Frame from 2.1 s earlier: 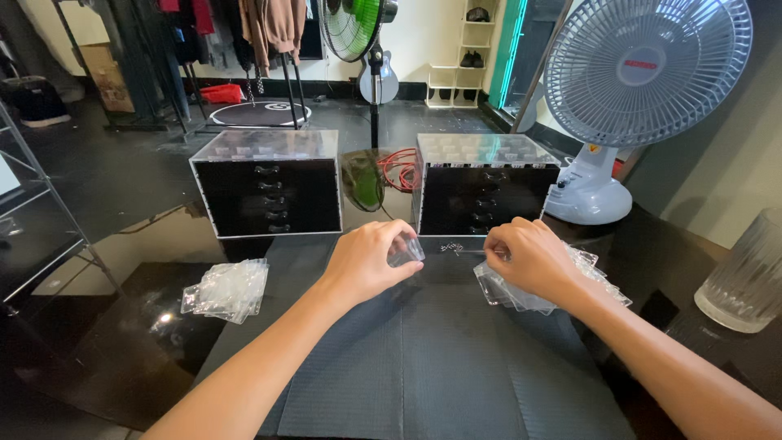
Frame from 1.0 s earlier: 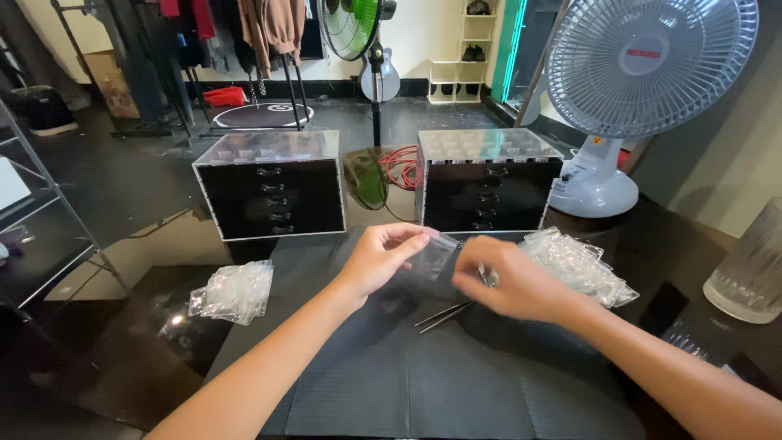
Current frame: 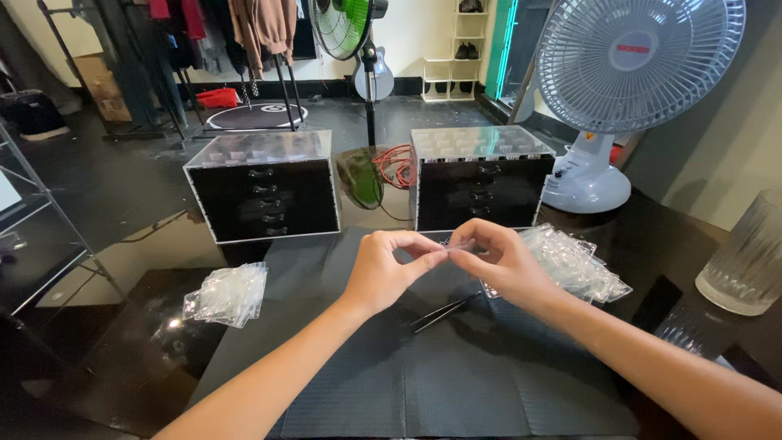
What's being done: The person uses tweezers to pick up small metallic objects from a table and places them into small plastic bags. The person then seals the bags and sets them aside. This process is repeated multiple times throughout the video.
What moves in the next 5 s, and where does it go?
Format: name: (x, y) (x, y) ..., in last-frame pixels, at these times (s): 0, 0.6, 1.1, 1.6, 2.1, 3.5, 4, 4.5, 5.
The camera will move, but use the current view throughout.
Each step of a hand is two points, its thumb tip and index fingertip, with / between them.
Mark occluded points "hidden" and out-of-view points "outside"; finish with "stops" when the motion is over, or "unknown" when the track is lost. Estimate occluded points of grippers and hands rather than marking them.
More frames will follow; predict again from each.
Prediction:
metal tweezers: (445, 313) (445, 313) (445, 313) (445, 313) (445, 313) (445, 313) (445, 313) (435, 321) (476, 236)
small clear zip bag: (450, 253) (446, 249) (532, 231) hidden hidden hidden hidden hidden hidden
small clear zip bag: hidden hidden hidden (217, 292) (306, 267) (444, 279) (433, 259) (404, 244) (399, 243)
left hand: (440, 257)/(443, 251) (439, 247)/(438, 242) (381, 210)/(384, 194) (217, 302)/(224, 286) (305, 251)/(315, 247) (452, 268)/(432, 261) (436, 275)/(438, 248) (414, 257)/(412, 235) (410, 253)/(409, 234)
right hand: (449, 252)/(448, 247) (456, 245)/(455, 241) (539, 226)/(548, 221) (518, 220)/(514, 216) (464, 255)/(454, 256) (451, 262)/(457, 269) (455, 263)/(451, 265) (450, 317)/(453, 315) (489, 234)/(502, 233)

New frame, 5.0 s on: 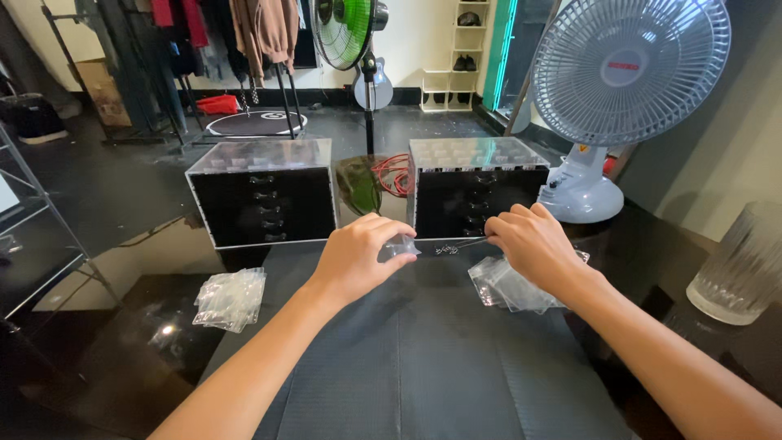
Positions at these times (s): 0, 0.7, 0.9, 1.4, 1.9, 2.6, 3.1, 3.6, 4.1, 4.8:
metal tweezers: (474, 242) (476, 249) (474, 243) (453, 256) (428, 318) (441, 319) stops
small clear zip bag: (400, 248) (400, 251) (400, 253) (414, 258) (403, 256) (441, 280) (446, 275) (448, 273) (516, 244) hidden
left hand: (410, 258)/(410, 240) (411, 261)/(412, 244) (411, 262)/(412, 244) (428, 279)/(427, 244) (420, 243)/(406, 230) (443, 261)/(441, 256) (438, 257)/(439, 253) (441, 256)/(441, 251) (391, 253)/(397, 228) (225, 308)/(212, 291)
right hand: (486, 241)/(499, 239) (486, 246)/(495, 247) (485, 239)/(497, 241) (461, 257)/(461, 257) (441, 313)/(446, 312) (451, 265)/(448, 261) (457, 257)/(454, 256) (457, 254)/(456, 251) (531, 231)/(533, 239) (528, 227)/(522, 224)

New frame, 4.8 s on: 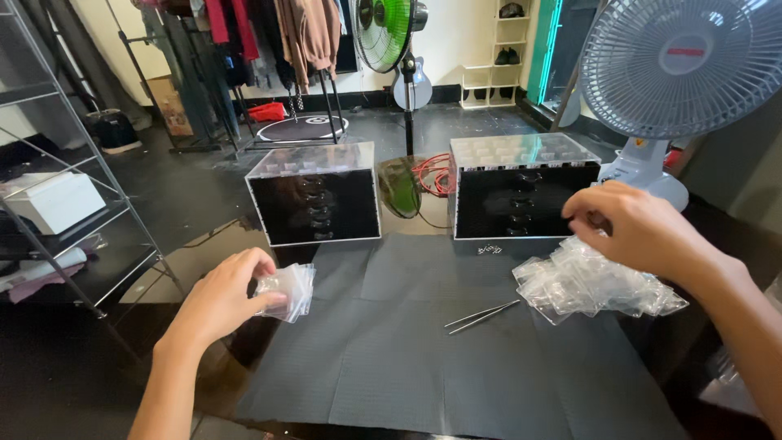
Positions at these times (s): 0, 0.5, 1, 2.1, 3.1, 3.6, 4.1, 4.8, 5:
metal tweezers: (483, 317) (483, 317) (483, 317) (483, 317) (472, 318) (509, 243) (510, 245) (491, 251) (483, 255)
small clear zip bag: (276, 290) (355, 246) (342, 247) (483, 267) (428, 236) (423, 237) (425, 239) (448, 264) (454, 265)
left hand: (281, 298)/(269, 282) (343, 255)/(348, 257) (335, 258)/(342, 252) (481, 258)/(471, 258) (444, 245)/(432, 229) (441, 244)/(429, 232) (440, 246)/(431, 235) (460, 283)/(454, 262) (474, 283)/(460, 260)
right hand: (574, 224)/(568, 221) (481, 274)/(489, 278) (491, 265)/(490, 267) (485, 261)/(487, 267) (487, 319)/(490, 313) (525, 240)/(533, 241) (529, 238)/(534, 241) (502, 247)/(507, 252) (494, 252)/(498, 257)

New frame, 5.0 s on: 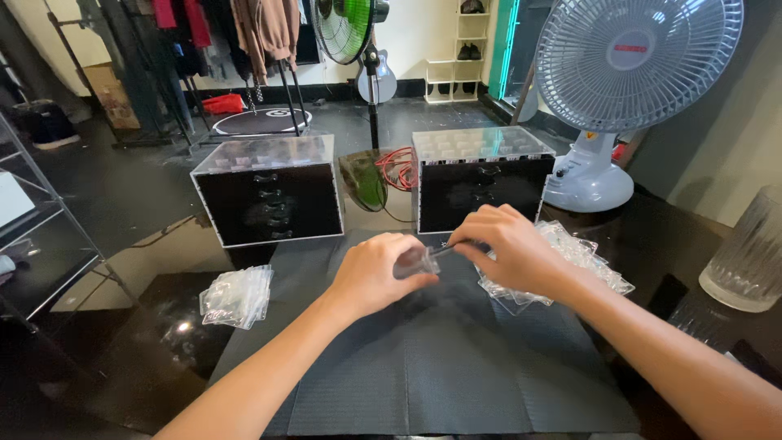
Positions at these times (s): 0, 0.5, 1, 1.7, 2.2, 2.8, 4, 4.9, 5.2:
metal tweezers: (445, 251) (428, 314) (438, 315) stops
small clear zip bag: (417, 262) (411, 246) (442, 265) (441, 268) (464, 242) (537, 250) hidden hidden hidden
small clear zip bag: hidden hidden hidden hidden hidden hidden (400, 255) (433, 282) (436, 283)
left hand: (437, 279)/(422, 257) (414, 237)/(412, 234) (438, 260)/(436, 249) (431, 251)/(433, 246) (437, 246)/(435, 230) (404, 242)/(407, 236) (404, 281)/(408, 237) (438, 260)/(438, 269) (442, 282)/(434, 269)
right hand: (456, 247)/(460, 253) (445, 308)/(443, 309) (445, 256)/(445, 251) (445, 249)/(443, 246) (477, 227)/(474, 227) (533, 226)/(536, 217) (447, 258)/(434, 258) (447, 275)/(448, 276) (449, 267)/(449, 266)

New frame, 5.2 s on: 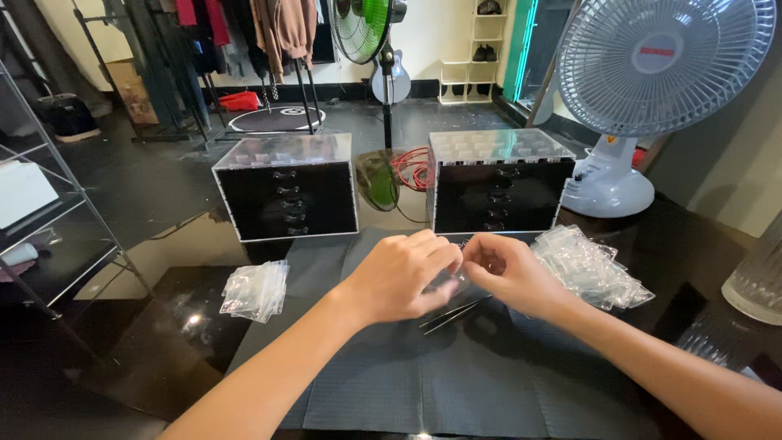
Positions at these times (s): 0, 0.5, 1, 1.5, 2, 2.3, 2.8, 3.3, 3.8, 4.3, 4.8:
metal tweezers: (450, 317) (450, 317) (440, 316) (487, 239) (484, 239) (484, 241) (484, 241) (518, 229) (519, 239) stops
small clear zip bag: (450, 284) (440, 265) (405, 231) (405, 233) (403, 237) (405, 239) (405, 240) (403, 242) (405, 244) stops
left hand: (457, 283)/(449, 269) (451, 282)/(454, 247) (417, 247)/(415, 219) (414, 246)/(413, 221) (414, 249)/(412, 225) (415, 251)/(414, 227) (414, 254)/(414, 228) (414, 255)/(414, 231) stops
right hand: (463, 268)/(463, 267) (465, 270)/(464, 267) (449, 315)/(458, 313) (503, 239)/(509, 239) (494, 241)/(503, 242) (495, 242)/(502, 243) (495, 241)/(501, 241) (531, 223)/(535, 224) (531, 230)/(534, 231) stops

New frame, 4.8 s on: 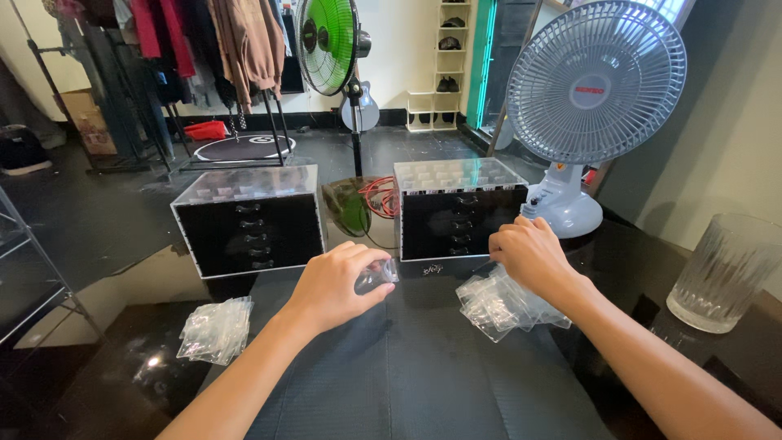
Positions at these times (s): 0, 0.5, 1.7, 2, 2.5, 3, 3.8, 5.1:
metal tweezers: (485, 265) (485, 264) (429, 275) (442, 258) (413, 366) stops
small clear zip bag: (378, 275) (377, 275) (398, 286) (379, 268) (386, 287) (422, 306) (425, 291) hidden
left hand: (386, 288)/(386, 264) (387, 290)/(386, 264) (409, 307)/(407, 277) (396, 284)/(385, 255) (405, 282)/(401, 263) (416, 284)/(411, 286) (416, 272)/(415, 274) (206, 307)/(219, 291)
right hand: (497, 258)/(495, 256) (497, 258)/(495, 256) (440, 272)/(444, 272) (452, 261)/(452, 262) (422, 285)/(418, 285) (430, 289)/(429, 289) (433, 278)/(434, 277) (499, 254)/(495, 259)

